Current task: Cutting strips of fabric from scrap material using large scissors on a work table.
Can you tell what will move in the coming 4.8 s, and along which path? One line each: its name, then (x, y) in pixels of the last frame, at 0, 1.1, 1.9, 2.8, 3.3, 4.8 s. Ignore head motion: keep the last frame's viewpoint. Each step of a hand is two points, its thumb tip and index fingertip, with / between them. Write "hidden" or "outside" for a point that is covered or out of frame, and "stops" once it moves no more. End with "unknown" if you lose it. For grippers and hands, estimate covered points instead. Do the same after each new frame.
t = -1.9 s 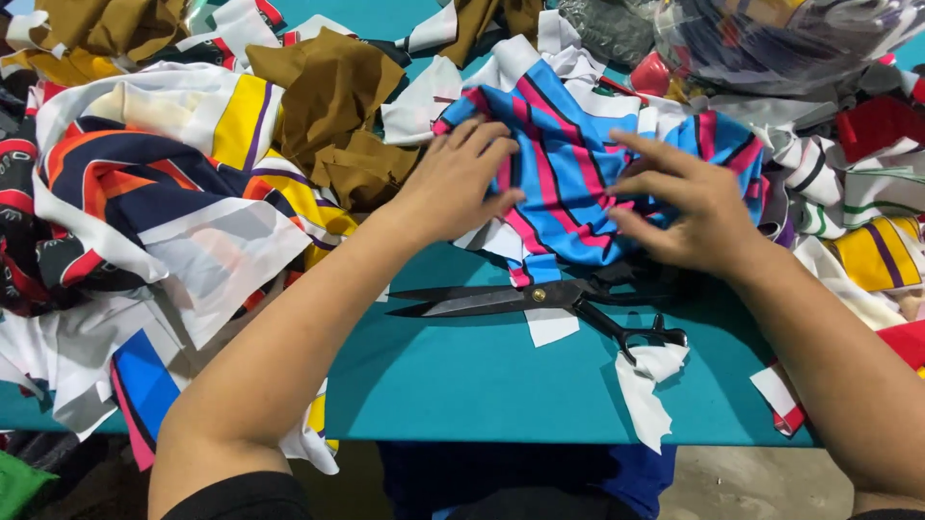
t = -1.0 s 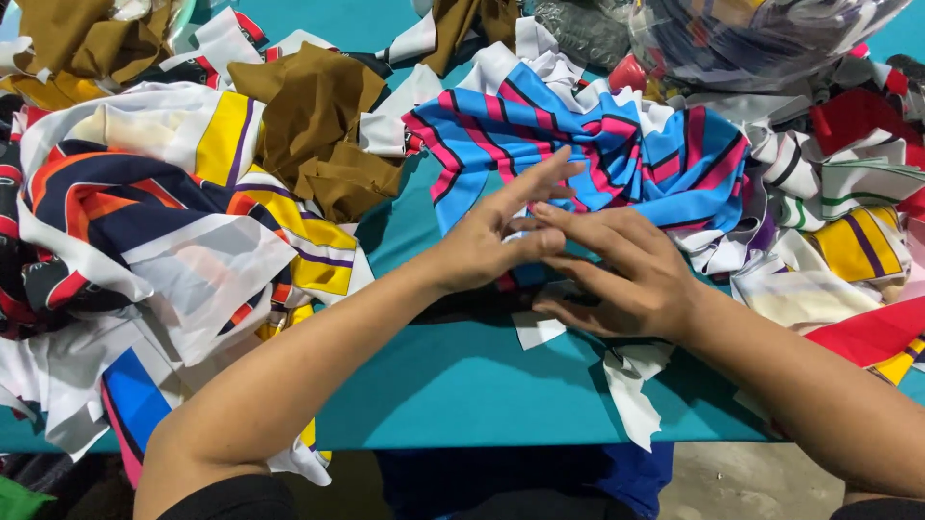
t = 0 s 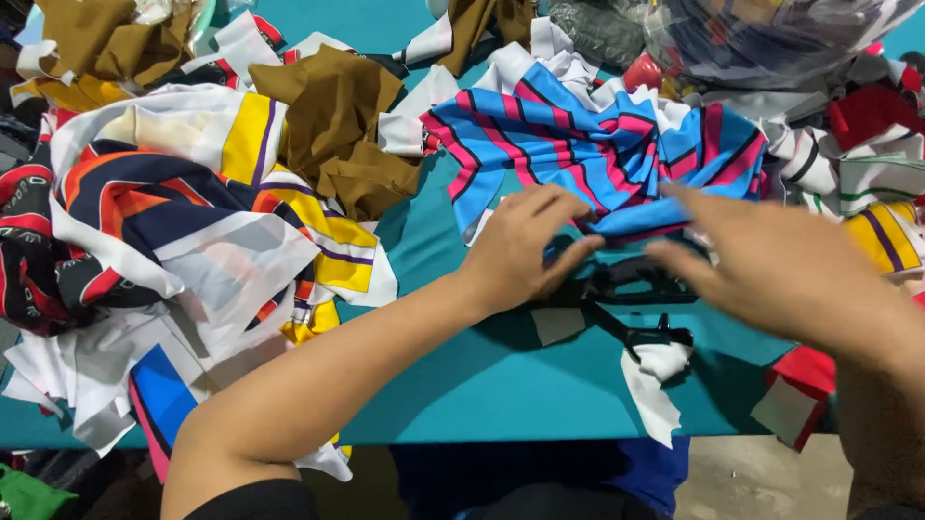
large black scissors: (567, 293) (567, 293) (567, 293) (626, 306) (699, 315) (651, 118)
blue and pink striped fabric: (596, 156) (596, 156) (596, 156) (596, 156) (596, 156) (574, 165)
left hand: (600, 240)/(595, 216) (597, 320)/(631, 287) (596, 321)/(634, 276) (604, 310)/(621, 284) (677, 274)/(695, 255) (494, 109)/(485, 69)
right hand: (640, 256)/(639, 174) (668, 262)/(653, 192) (700, 351)/(686, 266) (658, 342)/(644, 269) (679, 314)/(663, 237) (634, 205)/(673, 143)

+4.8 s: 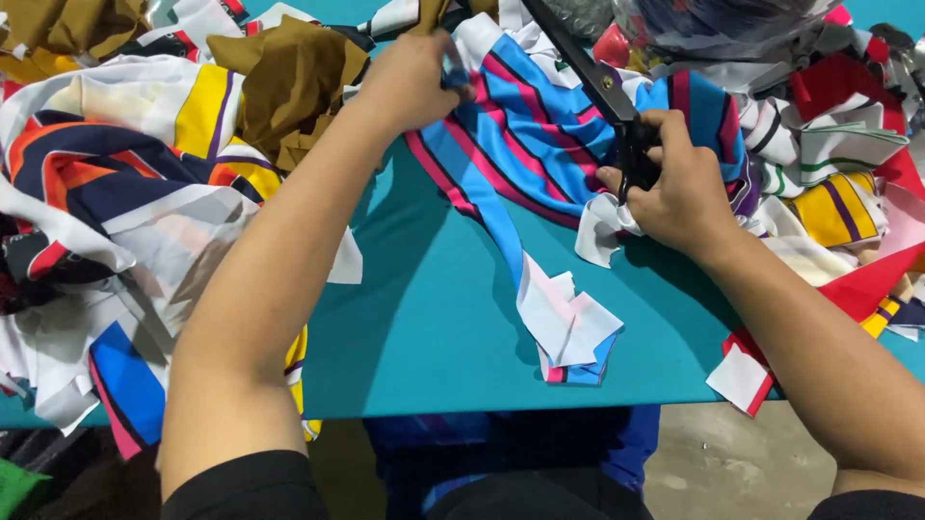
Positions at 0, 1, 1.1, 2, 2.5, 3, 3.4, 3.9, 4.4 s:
large black scissors: (608, 90) (665, 82) (640, 82) (615, 95) (636, 86) (675, 84) (655, 86) (609, 128) (607, 143)
blue and pink striped fabric: (546, 144) (596, 118) (587, 122) (561, 134) (571, 122) (580, 136) stops
left hand: (463, 85)/(453, 44) (538, 77)/(542, 37) (529, 120)/(522, 89) (476, 97)/(473, 81) (512, 125)/(520, 77) (501, 153)/(549, 133) (514, 151)/(538, 141) (507, 127)/(529, 107) (498, 132)/(517, 93)
right hand: (599, 181)/(637, 119) (619, 165)/(659, 116) (612, 170)/(648, 117) (598, 184)/(626, 126) (628, 176)/(658, 111) (667, 192)/(718, 115) (651, 196)/(693, 129) (605, 233)/(609, 171) (658, 202)/(597, 169)

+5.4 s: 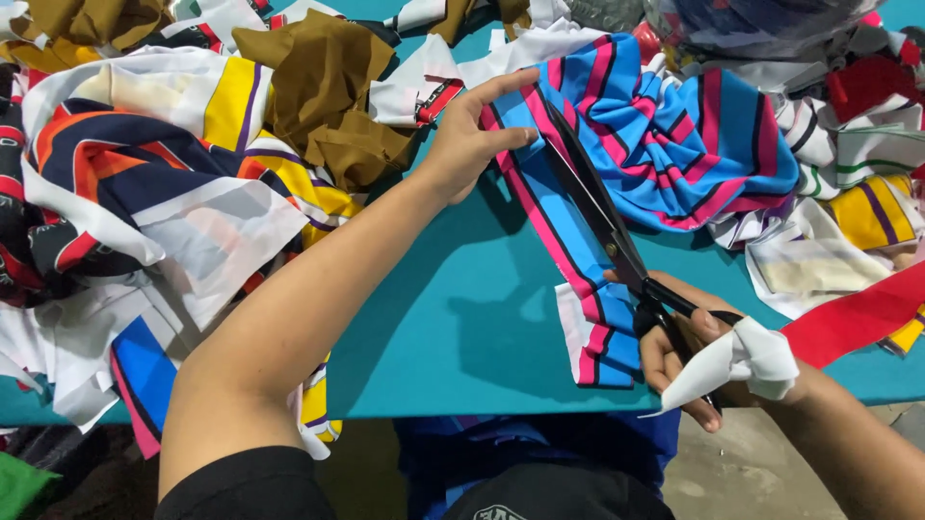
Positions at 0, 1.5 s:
large black scissors: (619, 251) (578, 175)
blue and pink striped fabric: (629, 152) (630, 131)
left hand: (534, 130)/(536, 77) (531, 123)/(498, 47)
right hand: (699, 314)/(663, 394) (631, 218)/(561, 213)

